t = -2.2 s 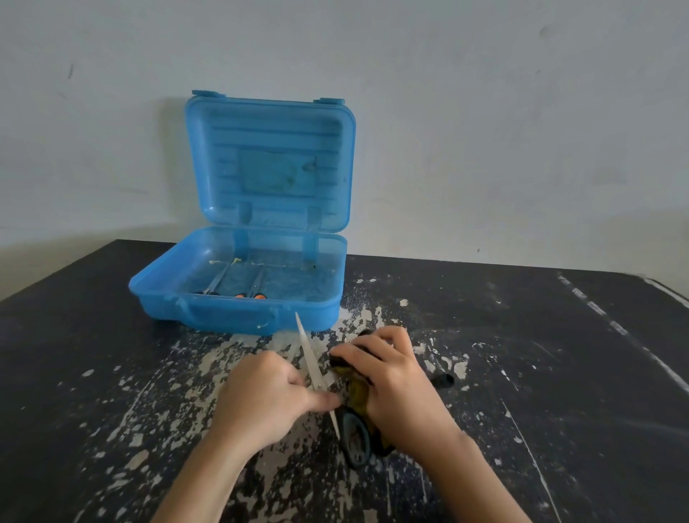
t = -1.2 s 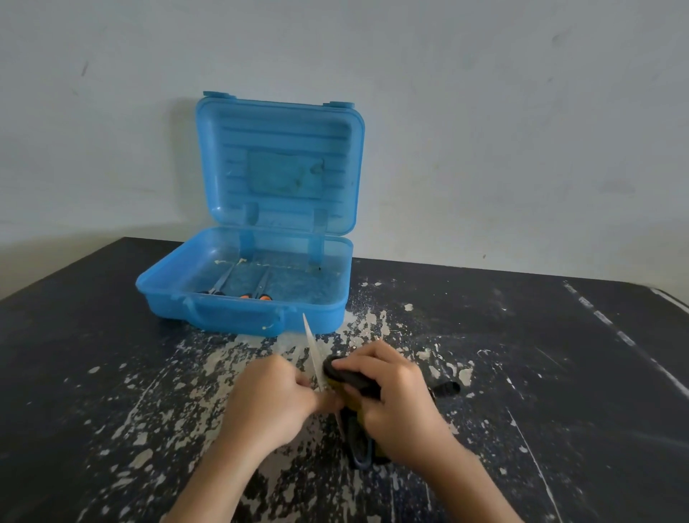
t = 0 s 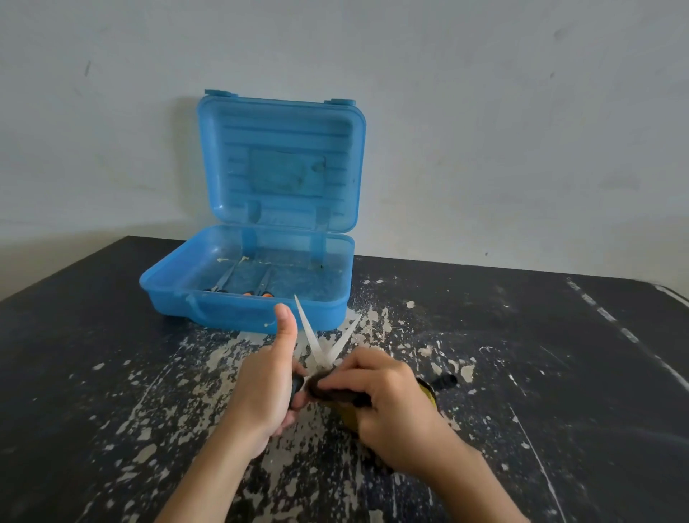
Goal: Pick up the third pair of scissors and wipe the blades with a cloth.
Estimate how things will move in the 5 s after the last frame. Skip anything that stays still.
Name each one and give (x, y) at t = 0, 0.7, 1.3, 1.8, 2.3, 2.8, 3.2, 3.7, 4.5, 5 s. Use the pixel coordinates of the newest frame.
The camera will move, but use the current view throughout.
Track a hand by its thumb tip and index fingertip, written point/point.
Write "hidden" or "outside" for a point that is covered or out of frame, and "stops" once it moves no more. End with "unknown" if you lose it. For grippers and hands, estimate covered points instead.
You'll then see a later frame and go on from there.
scissors with black and blue handles: (322, 368) (342, 378) (348, 380) (356, 356) (333, 355) (329, 369) (326, 358) (305, 380) (321, 362) (337, 374)
yellow and gray cloth: (355, 408) (377, 405) (400, 393) (402, 389) (380, 393) (392, 377) (399, 402) (354, 385) (402, 382) (376, 401)
left hand: (289, 307)/(315, 378) (354, 349)/(330, 393) (369, 409)/(319, 406) (354, 349)/(306, 329) (297, 316)/(332, 344) (313, 311)/(322, 359) (294, 308)/(307, 366) (303, 313)/(309, 339) (309, 314)/(315, 341) (329, 325)/(335, 356)
right hand: (352, 395)/(312, 379) (372, 365)/(353, 337) (392, 325)/(383, 327) (415, 331)/(404, 339) (393, 344)/(388, 340) (401, 308)/(410, 301) (307, 414)/(284, 390) (363, 361)/(345, 336) (430, 319)/(418, 318) (395, 347)/(374, 326)

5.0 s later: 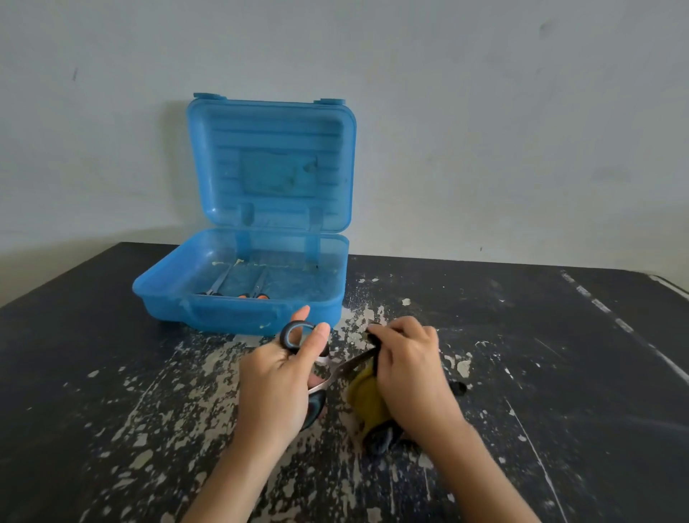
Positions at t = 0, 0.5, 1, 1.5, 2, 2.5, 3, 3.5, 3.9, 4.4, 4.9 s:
scissors with black and blue handles: (332, 373) (319, 367) (307, 365) (310, 365) (320, 350) (323, 358) (320, 352) (301, 328) (331, 319) (318, 342) (322, 353)
yellow and gray cloth: (371, 399) (419, 410) (411, 409) (410, 397) (379, 375) (392, 364) (370, 384) (422, 379) (422, 379) (422, 379) (384, 387)
left hand: (323, 325)/(329, 356) (316, 319)/(319, 328) (310, 322)/(321, 349) (294, 310)/(296, 310) (296, 305)/(290, 291) (307, 318)/(307, 336) (294, 308)/(301, 308) (252, 300)/(285, 317) (284, 307)/(301, 314) (345, 343)/(350, 358) (353, 377)/(342, 375)
right hand: (390, 344)/(369, 324) (337, 351)/(331, 331) (320, 356)/(318, 331) (341, 364)/(333, 334) (397, 331)/(375, 323) (416, 311)/(408, 292) (393, 329)/(384, 308) (328, 341)/(320, 357) (334, 344)/(334, 372) (330, 360)/(329, 386) (396, 340)/(398, 352)

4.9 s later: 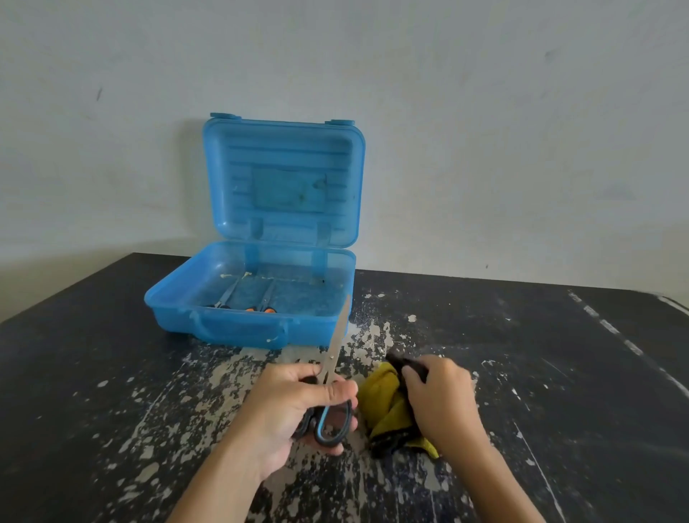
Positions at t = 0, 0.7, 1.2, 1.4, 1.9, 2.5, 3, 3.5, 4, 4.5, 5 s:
scissors with black and blue handles: (329, 369) (338, 398) (329, 397) (339, 406) (319, 412) (346, 376) (354, 393) (322, 436) (345, 405) (337, 401) (324, 405)
yellow and gray cloth: (390, 405) (389, 388) (418, 408) (371, 403) (415, 411) (387, 406) (410, 382) (408, 419) (380, 395) (369, 403) (357, 397)
left hand: (361, 395)/(349, 392) (379, 441)/(348, 392) (332, 422)/(325, 421) (357, 433)/(338, 409) (351, 411)/(344, 405) (374, 414)/(352, 388) (368, 438)/(343, 407) (339, 445)/(347, 407) (356, 443)/(350, 418) (342, 420)/(340, 399) (338, 415)/(344, 383)
right hand: (402, 358)/(405, 370) (413, 336)/(405, 306) (343, 382)/(327, 373) (386, 368)/(368, 356) (341, 372)/(323, 358) (383, 355)/(360, 357) (428, 331)/(411, 326) (326, 381)/(314, 360) (394, 340)/(386, 323) (400, 375)/(366, 355) (352, 373)/(342, 340)

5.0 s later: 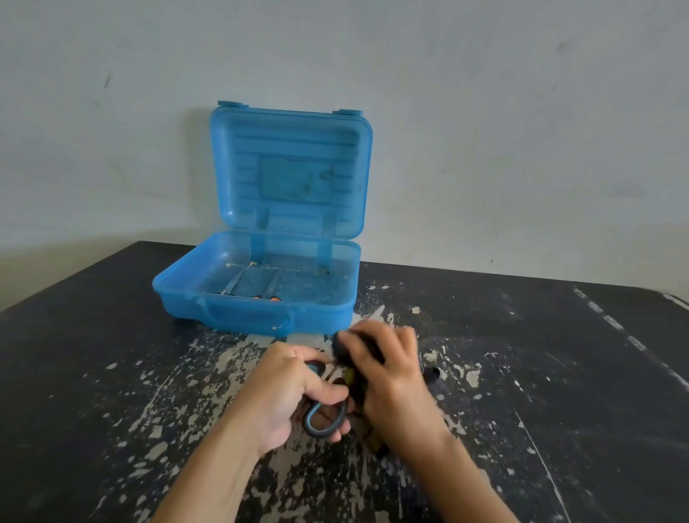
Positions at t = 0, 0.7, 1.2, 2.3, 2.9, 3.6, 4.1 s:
scissors with black and blue handles: (329, 390) (352, 374) (362, 372) (377, 392) (363, 381) (334, 402) (340, 365)
yellow and gray cloth: (362, 383) (389, 370) (407, 363) (404, 366) (377, 373) (393, 365) (418, 375)
left hand: (343, 400)/(349, 369) (355, 412)/(357, 372) (363, 410)/(361, 372) (395, 413)/(391, 406) (364, 388)/(369, 381) (350, 398)/(346, 397) (341, 390)/(340, 384)
right hand: (357, 360)/(348, 328) (415, 324)/(404, 296) (427, 321)/(395, 315) (409, 334)/(399, 328) (365, 357)/(361, 358) (347, 359)/(339, 358) (439, 327)/(429, 341)

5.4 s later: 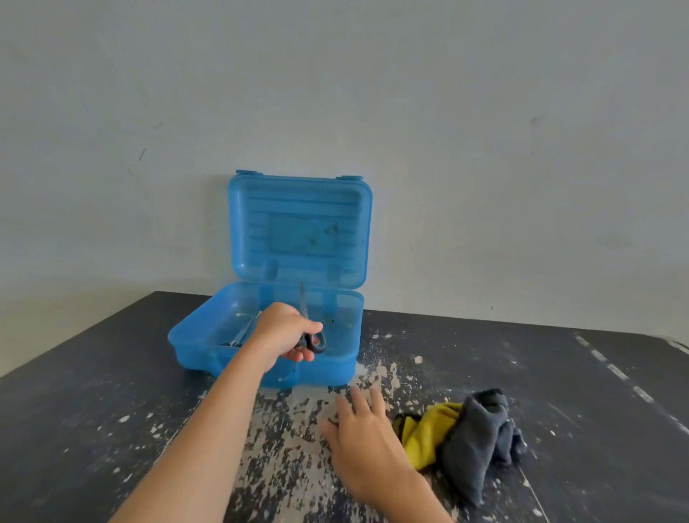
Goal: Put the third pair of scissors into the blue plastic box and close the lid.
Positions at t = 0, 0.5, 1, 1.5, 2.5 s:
scissors with black and blue handles: (306, 327) (328, 352) (329, 346) stops
blue plastic box lid: (300, 231) (300, 231) (300, 231) (300, 231) (280, 277)
left hand: (319, 328)/(310, 334) (346, 348)/(329, 349) (316, 306)/(293, 309) (304, 212)/(280, 178) (267, 303)/(271, 245)
right hand: (329, 412)/(337, 398) (330, 423)/(348, 393) (340, 364)/(345, 374) (339, 221)/(353, 203) (325, 298)/(323, 260)

